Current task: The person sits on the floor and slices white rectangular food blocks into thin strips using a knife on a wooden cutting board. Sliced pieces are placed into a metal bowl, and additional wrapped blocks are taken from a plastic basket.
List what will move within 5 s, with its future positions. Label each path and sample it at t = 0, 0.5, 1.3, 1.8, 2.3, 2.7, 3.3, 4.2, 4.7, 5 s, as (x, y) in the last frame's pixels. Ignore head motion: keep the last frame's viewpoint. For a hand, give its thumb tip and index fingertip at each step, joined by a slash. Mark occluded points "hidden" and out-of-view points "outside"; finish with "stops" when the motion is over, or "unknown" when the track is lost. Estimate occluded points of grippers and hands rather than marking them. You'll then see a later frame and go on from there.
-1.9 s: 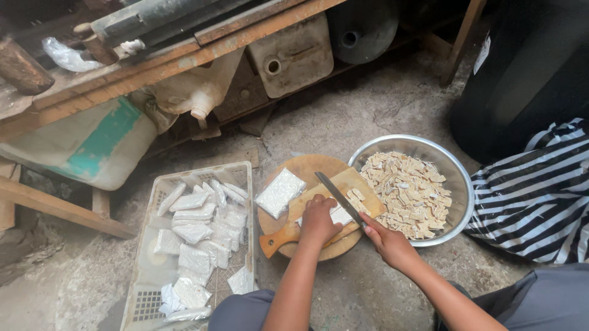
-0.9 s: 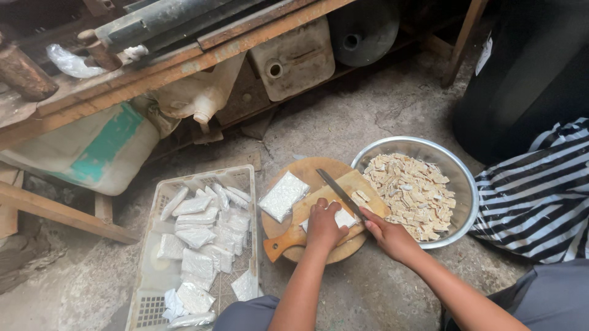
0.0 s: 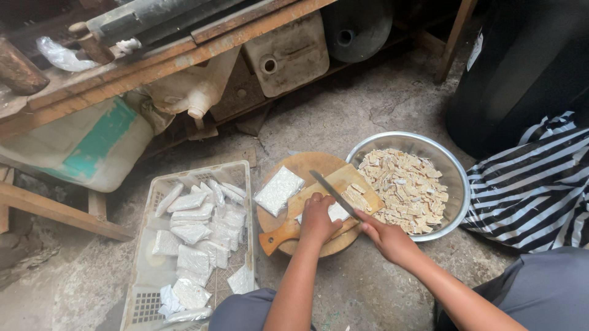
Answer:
long kitchen knife: (337, 197) (332, 198) (383, 181) (377, 190) (351, 197) (349, 197) (348, 194) (348, 194) (348, 186) (348, 197)
unwrapped white tempeh block: (331, 213) (330, 215) (327, 212) (334, 203) (340, 203) stops
left hand: (339, 223)/(334, 202) (339, 223)/(333, 202) (332, 232)/(322, 187) (342, 222)/(325, 178) (345, 215)/(338, 192) (345, 217)/(340, 195) stops
right hand: (364, 226)/(357, 210) (358, 233)/(351, 213) (397, 211)/(395, 198) (388, 228)/(391, 206) (375, 229)/(371, 211) (378, 232)/(369, 212) (376, 224)/(367, 206) (377, 228)/(369, 209) (370, 213)/(364, 198) (377, 228)/(368, 208)

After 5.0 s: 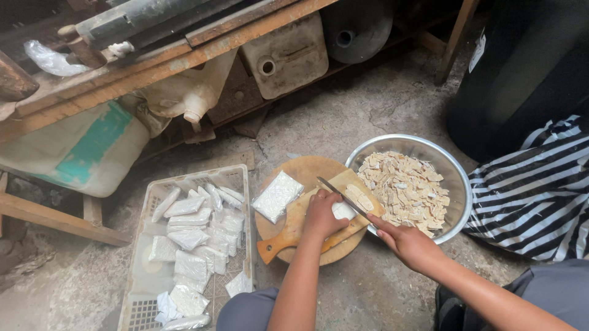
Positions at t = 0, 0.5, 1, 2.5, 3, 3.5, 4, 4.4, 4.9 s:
long kitchen knife: (348, 201) (348, 189) (342, 200) (337, 198) (343, 201) (333, 192) (344, 206) (338, 199) (382, 187)
left hand: (346, 222)/(340, 201) (344, 221)/(338, 200) (345, 222)/(338, 201) (344, 221)/(337, 203) (342, 223)/(337, 201) (341, 225)/(337, 203) (342, 227)/(338, 206) (341, 225)/(337, 203) (335, 228)/(327, 193)
right hand: (377, 234)/(368, 213) (370, 215)/(364, 199) (370, 233)/(362, 213) (366, 232)/(358, 213) (373, 233)/(364, 214) (357, 222)/(351, 204) (374, 240)/(365, 219) (364, 227)/(356, 209) (398, 217)/(396, 203)

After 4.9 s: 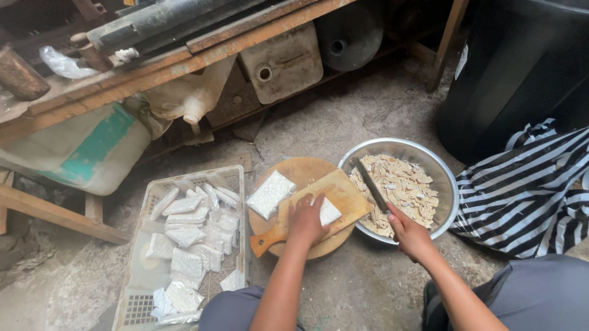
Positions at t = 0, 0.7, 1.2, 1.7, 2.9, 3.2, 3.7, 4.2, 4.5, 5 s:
long kitchen knife: (373, 188) (348, 206) (348, 209) (337, 200) (339, 195) (347, 192) (341, 204) (339, 191) (339, 205) (335, 193)
unwrapped white tempeh block: (326, 212) (332, 207) (335, 213) (336, 213) (338, 209) (337, 211) (337, 214) (335, 212) stops
left hand: (327, 227)/(320, 194) (335, 226)/(320, 192) (340, 225)/(335, 201) (339, 225)/(335, 202) (340, 222)/(336, 199) (340, 223)/(335, 200) (340, 225)/(336, 203) (339, 222)/(334, 201) stops
right hand: (387, 217)/(386, 204) (371, 245)/(368, 224) (377, 253)/(371, 231) (360, 238)/(354, 218) (360, 223)/(356, 205) (363, 223)/(361, 206) (366, 243)/(360, 221) (358, 220)/(354, 203) (366, 242)/(360, 220) (356, 220)/(352, 205)

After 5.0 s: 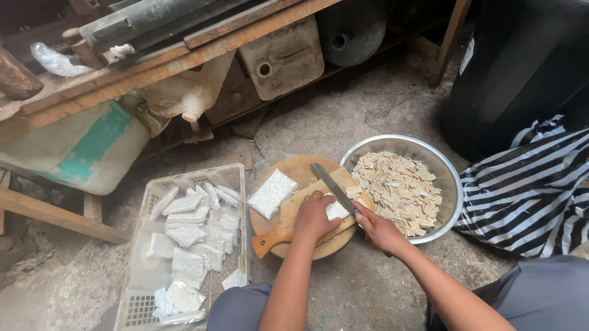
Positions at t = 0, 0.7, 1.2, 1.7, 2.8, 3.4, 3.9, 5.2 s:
long kitchen knife: (337, 191) (369, 181) (365, 189) (339, 203) (340, 195) (332, 196) (339, 204) (337, 192)
left hand: (338, 221)/(333, 200) (339, 207)/(334, 188) (325, 196)/(320, 188) (334, 220)/(328, 200) stops
right hand: (358, 218)/(354, 202) (389, 228)/(389, 206) (381, 228)/(386, 211) (371, 251)/(365, 230) (362, 231)/(358, 214) (357, 231)/(352, 213) (367, 246)/(361, 224) (360, 221)/(355, 207)

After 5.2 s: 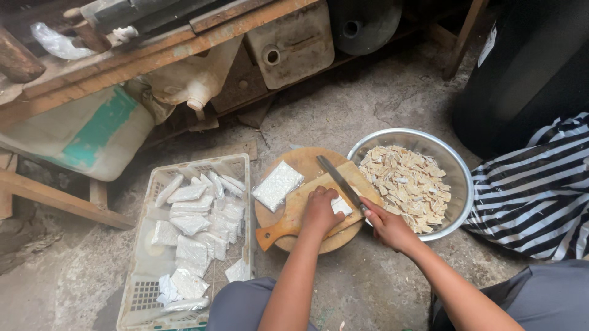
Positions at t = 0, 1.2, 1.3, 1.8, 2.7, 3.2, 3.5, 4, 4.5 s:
long kitchen knife: (343, 185) (341, 196) (337, 193) (336, 188) (339, 187) (334, 192) (340, 187) (334, 195) (341, 199)
right hand: (366, 215)/(361, 201) (368, 239)/(362, 218) (363, 234)/(357, 214) (362, 218)/(357, 203) (362, 217)/(358, 202) (357, 227)/(353, 207) (360, 219)/(356, 202) (357, 229)/(352, 209) (369, 234)/(364, 216)

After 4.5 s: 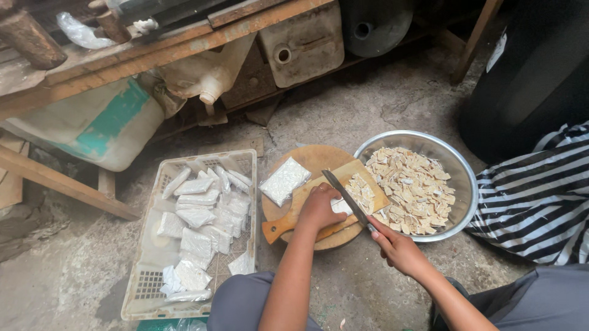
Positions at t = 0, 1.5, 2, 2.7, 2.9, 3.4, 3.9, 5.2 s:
long kitchen knife: (347, 198) (355, 201) (347, 184) (343, 188) (347, 192) (350, 185) (344, 193) (343, 191)
right hand: (374, 233)/(369, 215) (383, 244)/(377, 222) (367, 217)/(363, 199) (365, 221)/(361, 204) (370, 229)/(366, 210) (372, 217)/(368, 202) (368, 232)/(364, 211) (368, 231)/(363, 210)

